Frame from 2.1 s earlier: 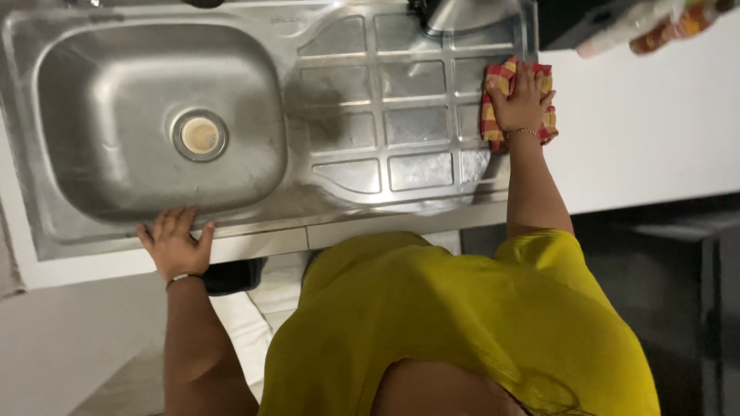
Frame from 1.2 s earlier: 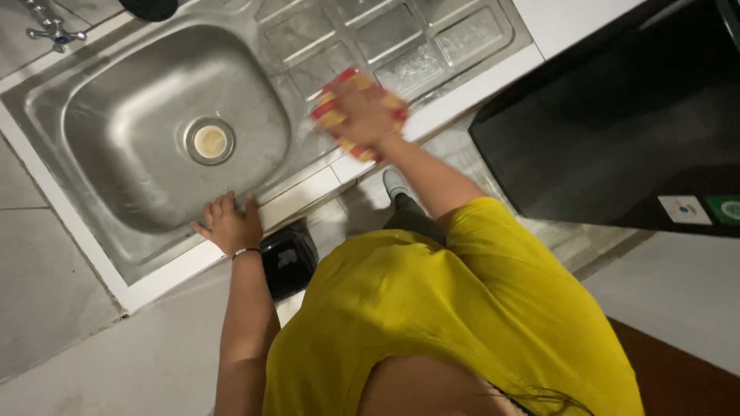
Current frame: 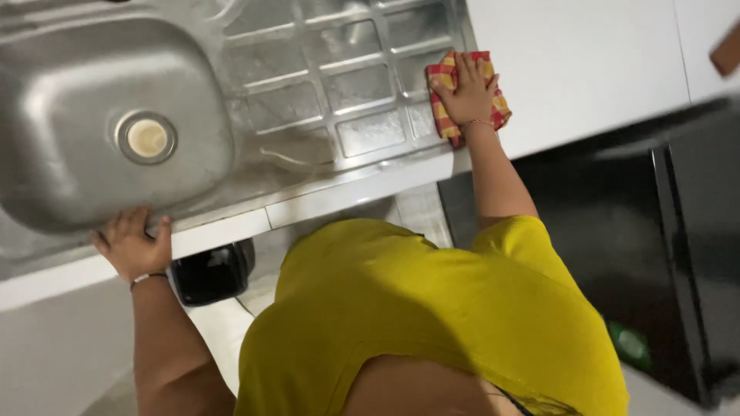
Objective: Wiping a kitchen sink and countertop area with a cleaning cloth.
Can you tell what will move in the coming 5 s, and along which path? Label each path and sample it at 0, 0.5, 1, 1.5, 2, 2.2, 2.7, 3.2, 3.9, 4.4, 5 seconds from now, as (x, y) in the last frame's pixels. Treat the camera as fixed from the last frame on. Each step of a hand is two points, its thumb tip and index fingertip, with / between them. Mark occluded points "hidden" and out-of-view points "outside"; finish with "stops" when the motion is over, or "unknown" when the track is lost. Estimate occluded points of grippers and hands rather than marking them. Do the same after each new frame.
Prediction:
red and yellow checkered cloth: (467, 97) (377, 107) (278, 114) (503, 86) (435, 139) (354, 157) (287, 141) (358, 112) outside (320, 40) (348, 136)
left hand: (169, 218)/(150, 212) (167, 240)/(145, 229) (159, 222)/(140, 211) (173, 211)/(157, 204) (183, 189)/(164, 181) (182, 185)/(161, 178) (174, 178)/(154, 170) (184, 172)/(160, 165) (175, 172)/(153, 162) (167, 165)/(148, 155) (168, 169)/(152, 164)
right hand: (431, 82)/(457, 54) (332, 124)/(350, 75) (256, 146)/(238, 98) (466, 75)/(494, 40) (408, 125)/(431, 103) (320, 153)/(340, 126) (240, 153)/(259, 111) (318, 117)/(331, 78) outside (275, 40)/(301, 1) (307, 135)/(328, 100)

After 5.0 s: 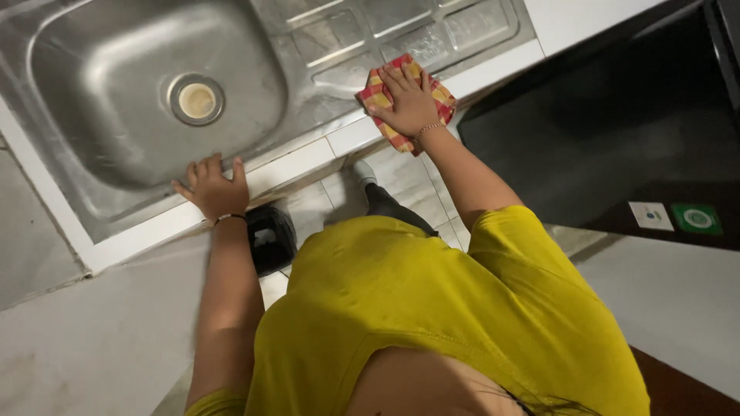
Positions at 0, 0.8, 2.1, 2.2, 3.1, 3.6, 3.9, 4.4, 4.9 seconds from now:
red and yellow checkered cloth: (406, 104) (478, 30) outside outside (544, 37) (479, 68) (472, 55) outside outside
left hand: (236, 161)/(220, 158) (257, 147)/(238, 143) (254, 135)/(236, 128) (255, 134)/(236, 128) (258, 145)/(239, 139) (252, 142)/(235, 140) (256, 142)/(238, 137) (271, 142)/(252, 138) (289, 153)/(270, 148)
right hand: (366, 109)/(381, 70) (440, 28)/outside outside outside (510, 21)/outside (448, 49)/(476, 33) (435, 41)/(462, 12) outside outside

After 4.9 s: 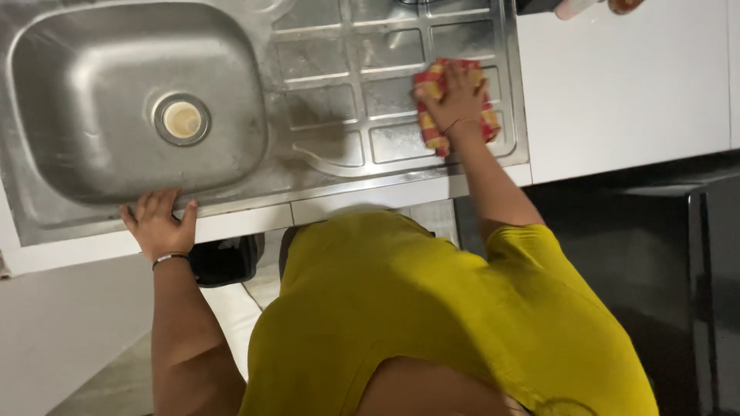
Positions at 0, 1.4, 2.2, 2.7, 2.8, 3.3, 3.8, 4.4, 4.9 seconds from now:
red and yellow checkered cloth: (456, 105) (292, 81) (289, 91) (335, 40) (328, 53) (328, 55) (382, 78) (425, 97) (479, 116)
left hand: (194, 202)/(178, 192) (178, 213)/(159, 199) (175, 217)/(154, 203) (168, 211)/(145, 197) (169, 206)/(149, 191) (160, 196)/(140, 183) (178, 193)/(161, 183) (187, 212)/(170, 202) (181, 206)/(165, 195)
right hand: (415, 92)/(447, 63) (262, 83)/(262, 43) (247, 102)/(252, 58) (291, 24)/outside (286, 34)/(322, 1) (284, 37)/(318, 6) (346, 64)/(374, 32) (389, 93)/(412, 56) (448, 89)/(484, 72)

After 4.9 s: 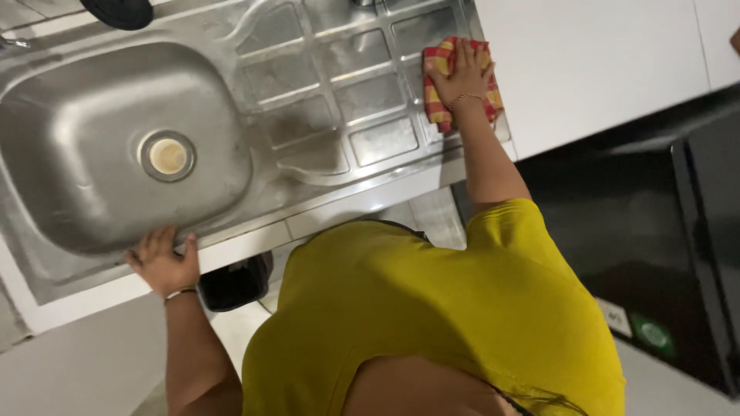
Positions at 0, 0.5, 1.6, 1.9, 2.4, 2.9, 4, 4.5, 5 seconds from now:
red and yellow checkered cloth: (461, 84) (322, 142) (495, 138) (509, 93) (354, 163) (191, 285) outside (162, 170) (229, 131)
left hand: (193, 234)/(175, 226) (196, 230)/(180, 222) (229, 230)/(214, 224) (262, 230)/(231, 224) (430, 181)/(391, 144) (229, 258)/(201, 272) (14, 157)/outside (165, 190)/(161, 183) (278, 140)/(260, 116)
right hand: (424, 65)/(457, 40) (284, 149)/(298, 106) (466, 123)/(495, 100) (476, 79)/(503, 53) (398, 101)/(371, 105) (357, 178)/(348, 165) (296, 211)/(300, 181) (288, 210)/(291, 181) (317, 230)/(316, 194)

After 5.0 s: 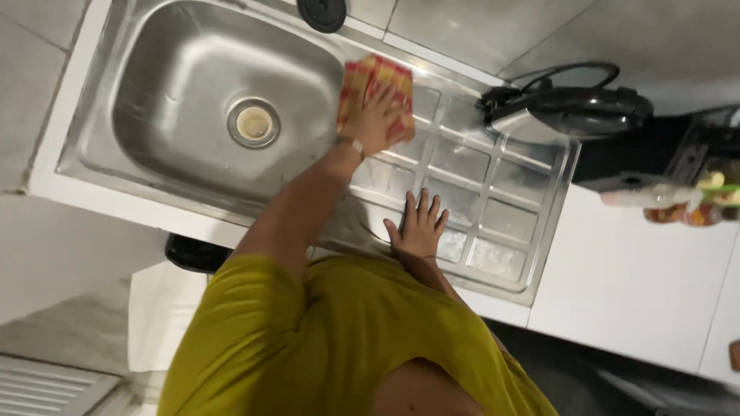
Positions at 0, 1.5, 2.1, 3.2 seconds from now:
red and yellow checkered cloth: (376, 99) outside (130, 81) (348, 208)
left hand: (404, 135)/(406, 109) (210, 11)/outside (179, 107)/(162, 69) (364, 203)/(351, 176)
right hand: (384, 222)/(409, 194) (383, 209)/(404, 178) (390, 203)/(410, 174) (359, 237)/(360, 201)

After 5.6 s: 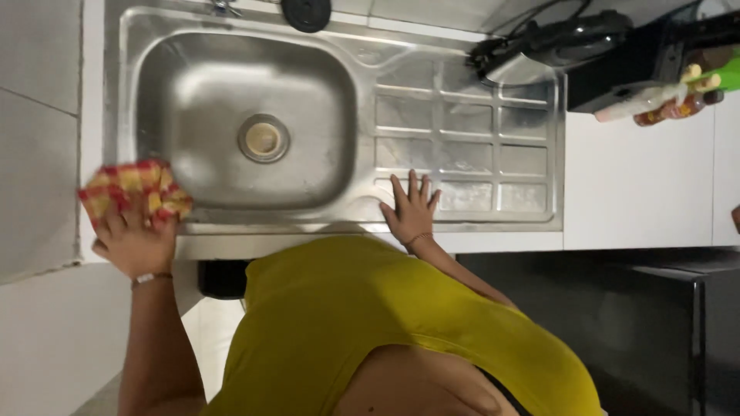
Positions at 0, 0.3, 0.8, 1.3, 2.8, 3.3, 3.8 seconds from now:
red and yellow checkered cloth: (135, 198) (280, 221) (420, 191) (389, 93) (400, 225) (460, 225) (561, 194)
left hand: (177, 207)/(136, 187) (306, 246)/(292, 218) (375, 208)/(360, 175) (297, 228)/(264, 211) (301, 232)/(286, 212) (308, 232)/(292, 214) (321, 219)/(301, 204)
right hand: (380, 205)/(394, 176) (395, 212)/(401, 180) (376, 210)/(381, 175) (356, 85)/(374, 57) (377, 215)/(394, 188) (440, 209)/(465, 188) (553, 175)/(572, 164)

